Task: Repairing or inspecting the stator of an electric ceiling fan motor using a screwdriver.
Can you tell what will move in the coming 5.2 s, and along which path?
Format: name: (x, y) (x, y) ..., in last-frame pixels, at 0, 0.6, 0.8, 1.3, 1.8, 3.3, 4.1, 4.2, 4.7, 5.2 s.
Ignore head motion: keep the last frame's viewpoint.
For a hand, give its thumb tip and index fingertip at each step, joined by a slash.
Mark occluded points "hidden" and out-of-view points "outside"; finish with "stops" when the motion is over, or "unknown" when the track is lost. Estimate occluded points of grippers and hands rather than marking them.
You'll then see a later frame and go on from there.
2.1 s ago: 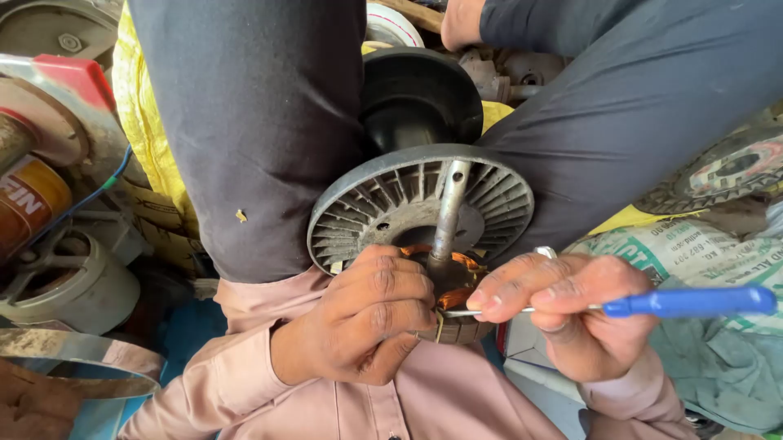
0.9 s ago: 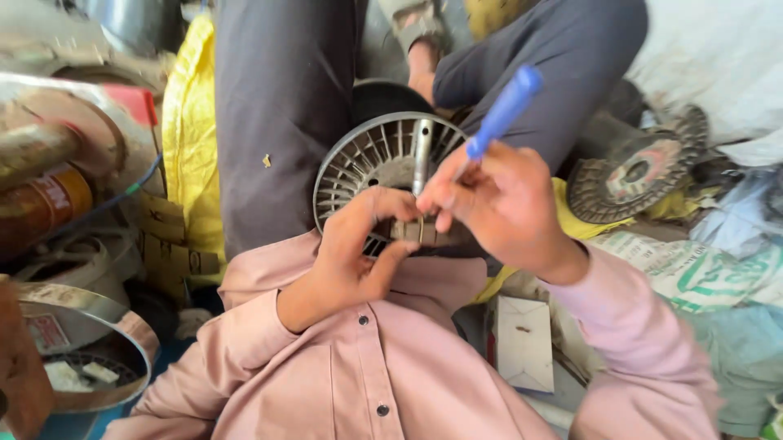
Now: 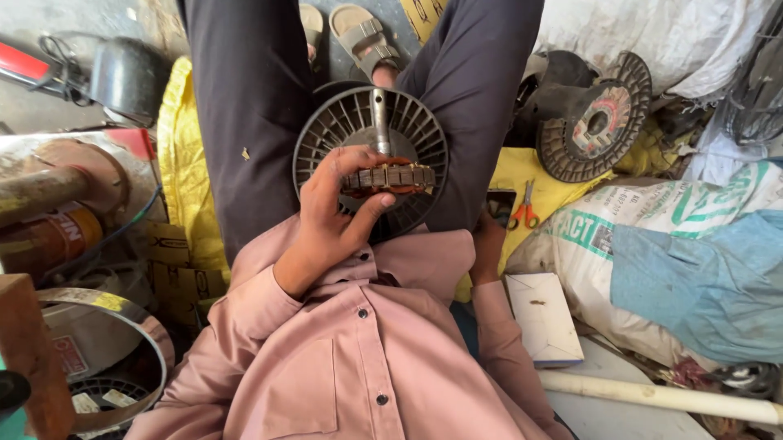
fan motor stator with copper windings and shaft: (387, 178) (381, 177) (386, 178) (381, 160) (386, 164) (392, 165) (380, 166) (380, 165) (377, 160) (378, 148)
blue-handled screwdriver: hidden hidden hidden hidden hidden (480, 244) (455, 231) (472, 219) (491, 150) (481, 155)
left hand: (391, 192)/(370, 157) (387, 195)/(366, 154) (388, 193)/(377, 160) (397, 182)/(382, 130) (400, 183)/(393, 135) (405, 180)/(386, 127) (390, 176)/(372, 119) (389, 177)/(368, 115) (383, 171)/(366, 112) (381, 167)/(367, 114)
right hand: (463, 219)/(468, 209) (463, 225)/(482, 212) (462, 225)/(480, 212) (464, 238)/(474, 230) (470, 201)/(480, 182) (485, 253)/(504, 250) (458, 233)/(473, 234) (472, 220)/(488, 218) (477, 151)/(489, 149) (464, 157)/(482, 156)

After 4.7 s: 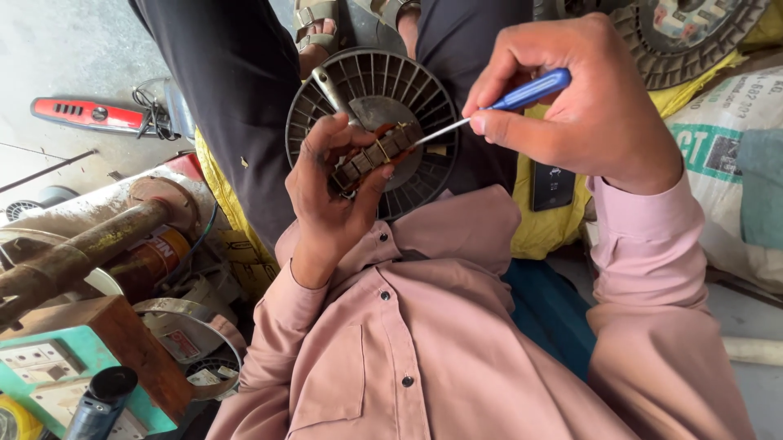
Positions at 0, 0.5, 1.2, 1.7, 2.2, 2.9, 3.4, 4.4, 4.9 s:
fan motor stator with copper windings and shaft: (373, 156) (372, 141) (373, 117) (374, 130) (377, 131) (372, 129) (376, 130) (370, 138) (359, 150)
blue-handled screwdriver: (492, 111) (483, 120) (450, 125) (544, 96) (463, 58) (594, 75) (586, 129) (571, 166) (450, 231)
left hand: (388, 163)/(339, 112) (387, 157)/(344, 112) (386, 156)/(348, 96) (391, 163)/(352, 113) (390, 169)/(360, 126) (383, 163)/(352, 123) (394, 147)/(362, 119) (334, 144)/(330, 108) (382, 147)/(337, 111)
right hand: (474, 118)/(489, 110) (463, 127)/(483, 121) (436, 159)/(444, 104) (530, 119)/(551, 83) (462, 59)/(479, 46) (625, 72)/(641, 38) (608, 133)/(618, 126) (591, 200)/(589, 180) (453, 252)/(452, 223)

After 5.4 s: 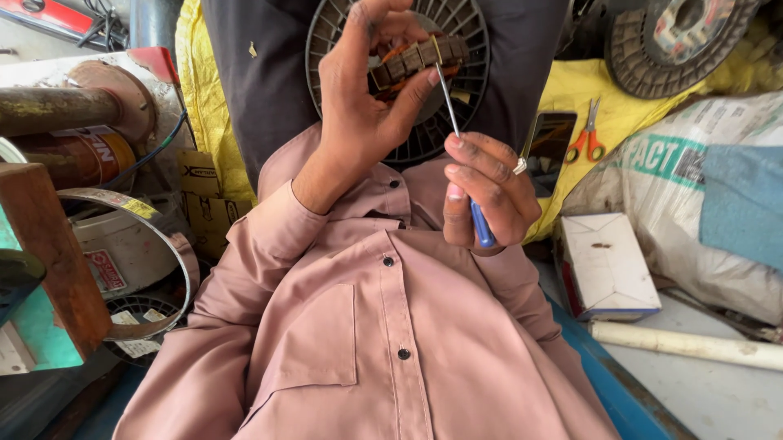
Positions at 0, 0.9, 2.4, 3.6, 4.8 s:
fan motor stator with copper windings and shaft: (414, 61) (419, 60) (421, 66) (422, 69) (430, 24)
blue-handled screwdriver: (465, 159) (449, 158) (445, 161) (499, 150) (487, 127)
left hand: (442, 67)/outside (438, 66)/(411, 28) (433, 76)/(416, 22) (436, 80)/(422, 33) (438, 48)/outside
right hand: (458, 178)/(458, 159) (440, 168)/(436, 155) (443, 164)/(430, 158) (487, 133)/(482, 119) (485, 149)/(485, 143)

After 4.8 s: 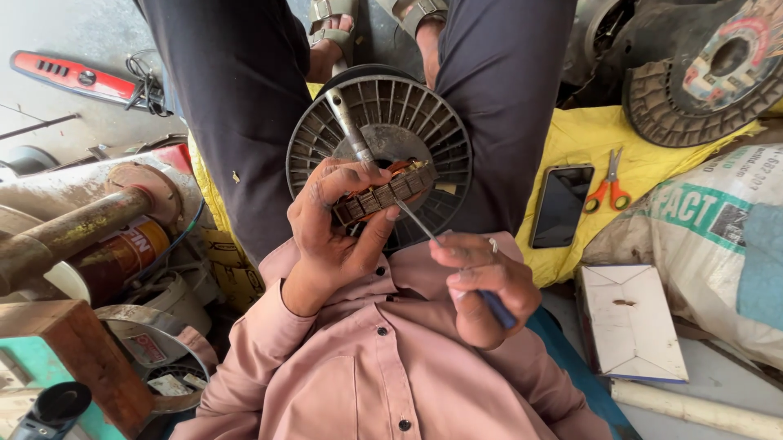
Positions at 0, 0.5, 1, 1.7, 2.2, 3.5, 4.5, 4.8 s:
fan motor stator with copper windings and shaft: (383, 192) (385, 192) (381, 189) (371, 198) (374, 191) (377, 210) stops
blue-handled screwdriver: (456, 263) (435, 266) (435, 248) (505, 244) (475, 181) (541, 231) (451, 278) (439, 292)
left hand: (397, 202)/(361, 175) (396, 209)/(351, 178) (394, 197)/(337, 157) (398, 215)/(341, 175) (404, 218)/(351, 188) (411, 232)/(362, 185) (395, 223)/(367, 186) (396, 223)/(368, 186)
right hand: (456, 287)/(455, 280) (425, 272)/(425, 264) (427, 260)/(426, 265) (494, 268)/(495, 259) (465, 213)/(472, 198) (586, 266)/(547, 222) (457, 301)/(462, 281) (441, 310)/(443, 298)

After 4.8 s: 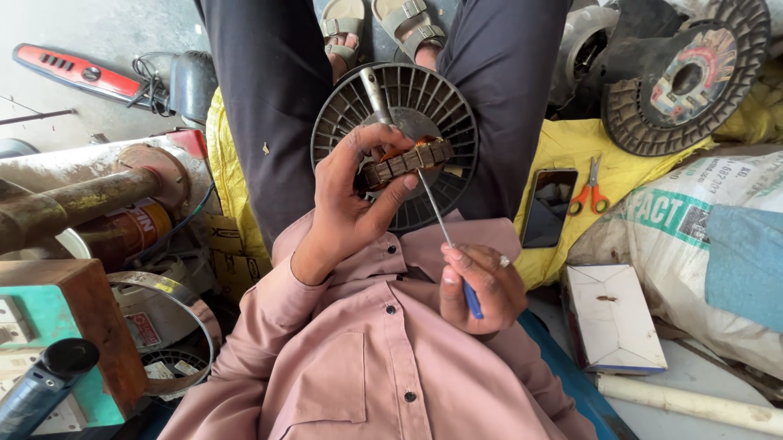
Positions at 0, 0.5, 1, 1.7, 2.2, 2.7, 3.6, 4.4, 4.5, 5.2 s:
fan motor stator with copper windings and shaft: (403, 163) (402, 161) (405, 161) (402, 163) (404, 165) (403, 159) (401, 161) (395, 165) (393, 165) (384, 162)
blue-handled screwdriver: (449, 244) (438, 250) (438, 244) (447, 253) (472, 226) (485, 243) (447, 249) (450, 240) (448, 248) (443, 240)
left hand: (414, 175)/(394, 133) (413, 175)/(395, 141) (415, 173)/(392, 145) (412, 172)/(387, 142) (411, 175)/(386, 153) (410, 175)/(385, 130) (411, 172)/(374, 135) (410, 175)/(355, 136) (412, 179)/(367, 150) (403, 168)/(368, 153)
right hand: (449, 263)/(453, 249) (435, 269)/(439, 255) (431, 254)/(436, 245) (443, 257)/(450, 246) (453, 207)/(458, 216) (482, 252)/(483, 239) (442, 256)/(444, 245) (435, 235)/(437, 227) (440, 244)/(440, 233) (434, 228)/(440, 229)

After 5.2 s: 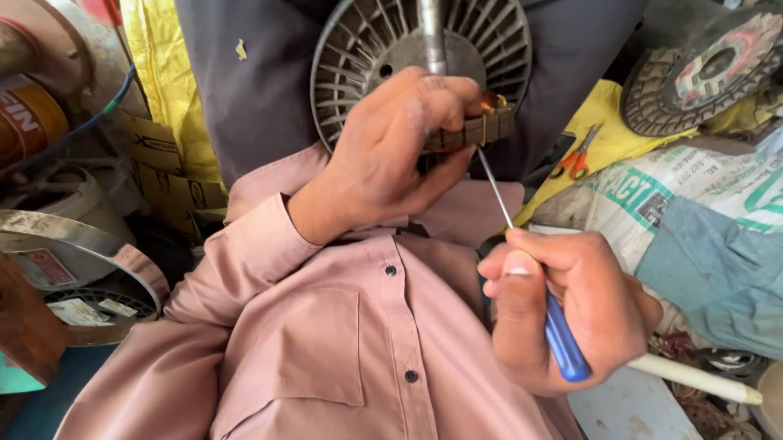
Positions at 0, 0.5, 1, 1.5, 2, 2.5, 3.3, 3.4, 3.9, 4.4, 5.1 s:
fan motor stator with copper windings and shaft: (450, 127) (448, 124) (467, 126) (459, 106) (440, 92) (430, 71) (465, 100) (469, 100) (471, 98) (472, 99) (480, 98)
blue-handled screwdriver: (529, 263) (570, 241) (546, 256) (583, 226) (636, 158) (654, 126) (521, 171) (523, 176) (511, 176) (510, 162) (576, 199)
left hand: (465, 135)/(444, 115) (456, 129)/(443, 117) (465, 126)/(459, 73) (460, 126)/(445, 100) (448, 126)/(437, 83) (451, 108)/(444, 69) (466, 114)/(468, 62) (467, 109)/(473, 56) (478, 109)/(473, 46) (477, 110)/(475, 56) (461, 110)/(478, 51)
right hand: (522, 246)/(520, 243) (572, 210)/(551, 220) (540, 234)/(527, 239) (583, 207)/(557, 229) (651, 166)/(657, 149) (706, 132)/(674, 118) (522, 176)/(544, 176) (523, 181)/(543, 179) (506, 184)/(523, 189) (512, 167)/(526, 166) (540, 176)/(583, 195)

